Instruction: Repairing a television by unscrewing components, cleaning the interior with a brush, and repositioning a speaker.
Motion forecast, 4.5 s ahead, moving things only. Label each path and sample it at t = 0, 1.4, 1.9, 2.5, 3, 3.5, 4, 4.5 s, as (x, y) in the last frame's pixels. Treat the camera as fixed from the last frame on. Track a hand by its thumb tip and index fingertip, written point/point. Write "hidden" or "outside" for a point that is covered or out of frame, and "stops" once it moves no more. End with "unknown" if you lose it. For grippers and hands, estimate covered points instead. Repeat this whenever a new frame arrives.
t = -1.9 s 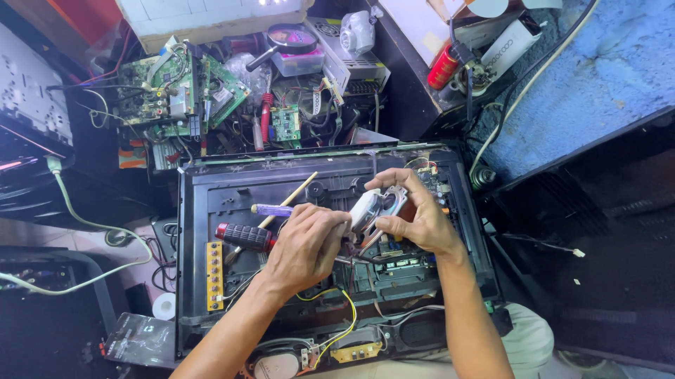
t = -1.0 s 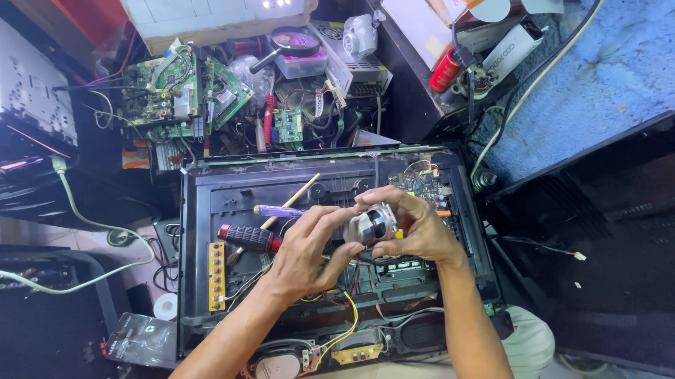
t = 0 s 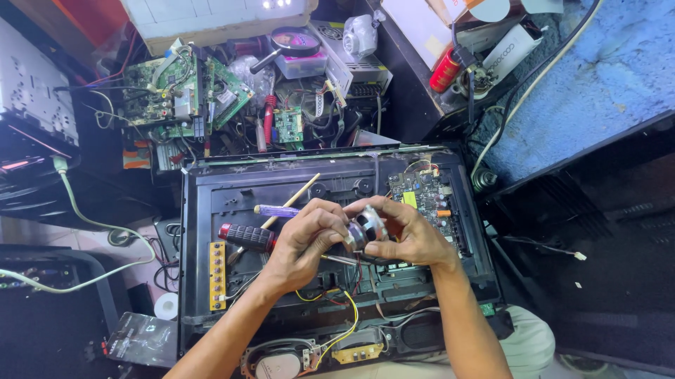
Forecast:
oval speaker with white tape: (365, 230) (374, 210) stops
left hand: (340, 229)/(348, 239) (352, 238)/(365, 243) (351, 240)/(365, 248) (358, 254)/(361, 256) (360, 260)/(369, 266) (353, 268)/(361, 262) stops
right hand: (368, 254)/(355, 214) (390, 197)/(360, 181) (392, 191)/(365, 183) (398, 185)/(369, 174) (399, 186)/(371, 175) (396, 190)/(371, 182) (396, 191)/(370, 180) (394, 192)/(372, 173)

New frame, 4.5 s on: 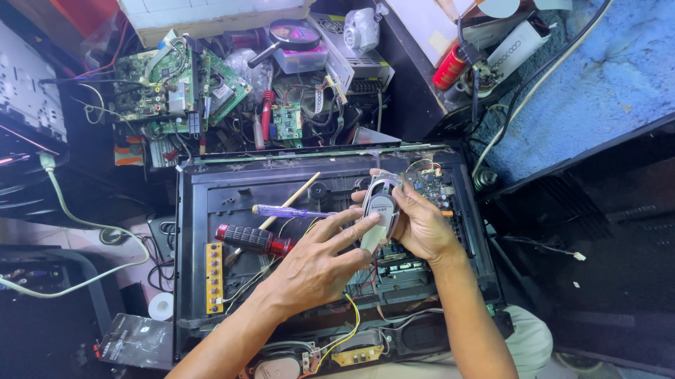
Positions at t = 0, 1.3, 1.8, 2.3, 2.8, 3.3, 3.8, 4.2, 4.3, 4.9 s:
oval speaker with white tape: (381, 207) (381, 213) (384, 212) (383, 208) (370, 213) (366, 212) (352, 212) (350, 208) (352, 209) (356, 216)
left hand: (355, 267)/(363, 261) (377, 286)/(358, 272) (379, 295)/(373, 262) (373, 278)/(355, 254) (343, 217)/(348, 203) (336, 200)/(344, 198) (334, 187)/(339, 189) (329, 184)/(334, 186) (327, 184)/(332, 187) (310, 161)/(314, 163)
right hand: (397, 188)/(374, 168) (392, 196)/(374, 173) (393, 192)/(380, 167) (394, 184)/(383, 160) (375, 187)/(359, 164) (367, 180)/(351, 161) (358, 179)/(344, 168) (365, 167)/(349, 161) (367, 166)/(352, 162) (357, 148)/(350, 146)

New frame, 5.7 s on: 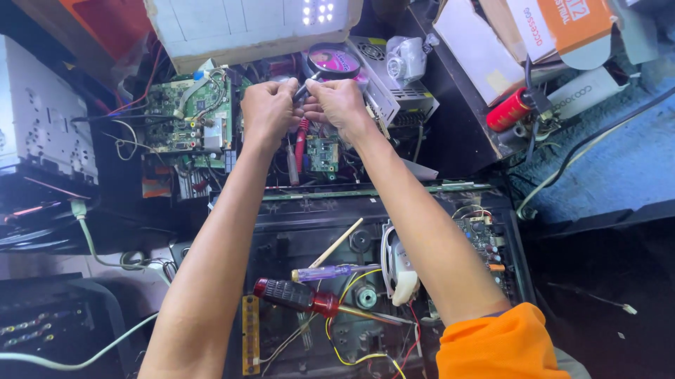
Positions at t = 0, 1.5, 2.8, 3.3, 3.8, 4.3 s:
oval speaker with white tape: (399, 266) (399, 266) (383, 258) (384, 261) (379, 263) (378, 266)
black magnifying glass: (330, 63) (373, 197) (387, 226) (383, 230) (387, 254) (387, 264)
left hand: (291, 81)/(293, 92) (329, 203)/(346, 191) (345, 222)/(354, 200) (360, 220)/(361, 218) stops
right hand: (308, 81)/(308, 92) (421, 210)/(412, 205) (427, 219)/(423, 209) (420, 204)/(421, 203) (419, 223)/(420, 215) (416, 229)/(417, 215)

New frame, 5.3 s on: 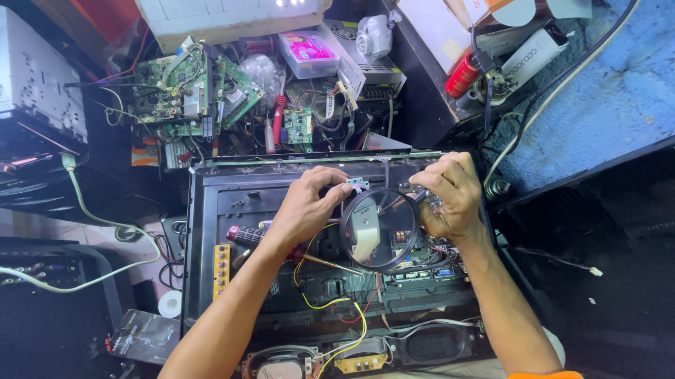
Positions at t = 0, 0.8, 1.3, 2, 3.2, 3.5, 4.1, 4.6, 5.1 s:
left hand: (348, 188)/(350, 190) (349, 187)/(352, 188) (346, 188)/(350, 188) (346, 187)/(349, 187) (348, 189)/(350, 190) (348, 189)/(349, 189) (348, 189)/(350, 189) (347, 186)/(356, 186) (351, 183)/(360, 181)

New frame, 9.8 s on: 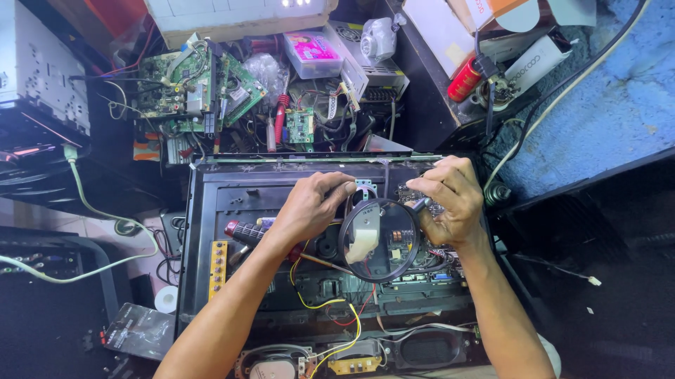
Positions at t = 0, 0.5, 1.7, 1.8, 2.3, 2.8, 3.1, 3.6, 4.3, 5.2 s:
black magnifying glass: (380, 239) (381, 237) (391, 180) (391, 179) (396, 169) (400, 145) (391, 149) (378, 154) (340, 129) (276, 58)
left hand: (352, 184)/(361, 180) (352, 184)/(361, 180) (347, 187)/(355, 185) (347, 187)/(355, 185) (346, 191)/(356, 189) (347, 190)/(355, 190) (348, 189)/(354, 187) (349, 191)/(356, 180) (341, 178)/(339, 165) (332, 171)/(319, 145)
right hand: (404, 201)/(405, 184) (404, 200)/(406, 183) (423, 166)/(418, 164) (421, 166)/(416, 165) (425, 161)/(421, 162) (418, 164)/(418, 166) (413, 165)/(415, 168) (404, 167)/(407, 168) (383, 144)/(383, 145) (313, 93)/(302, 74)

